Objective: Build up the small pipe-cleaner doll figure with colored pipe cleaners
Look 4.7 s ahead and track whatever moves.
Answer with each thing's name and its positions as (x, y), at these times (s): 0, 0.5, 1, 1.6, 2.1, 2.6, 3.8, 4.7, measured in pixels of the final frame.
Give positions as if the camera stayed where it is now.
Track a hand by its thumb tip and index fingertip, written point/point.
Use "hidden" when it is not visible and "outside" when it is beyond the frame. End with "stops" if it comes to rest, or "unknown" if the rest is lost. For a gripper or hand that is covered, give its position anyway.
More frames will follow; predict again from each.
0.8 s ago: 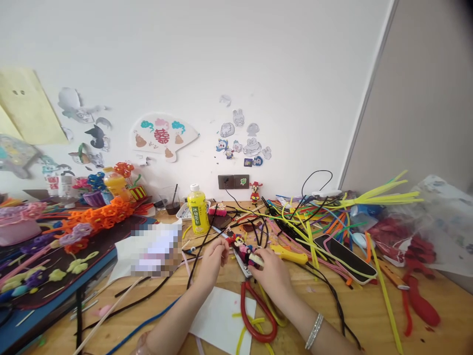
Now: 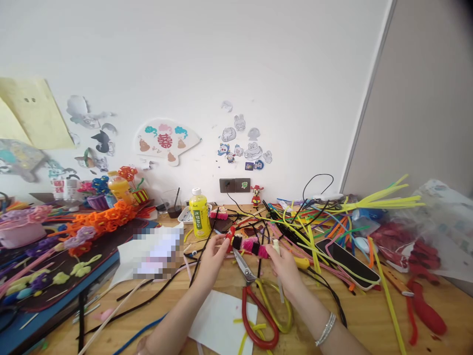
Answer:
pink, black and red pipe-cleaner doll: (248, 245) (251, 254) (247, 242) (254, 245) stops
left hand: (229, 238)/(227, 237) (244, 257)/(241, 257) (245, 253)/(241, 247) (246, 261)/(245, 247) (245, 259)/(243, 245) (246, 260)/(245, 246) (245, 252)/(242, 248) (243, 249)/(246, 261)
right hand: (265, 244)/(271, 255) (272, 237)/(276, 251) (275, 237)/(272, 252) (270, 246)/(275, 262) (269, 248)/(275, 262) (269, 246)/(273, 262) (271, 246)/(273, 262) (271, 249)/(270, 258)

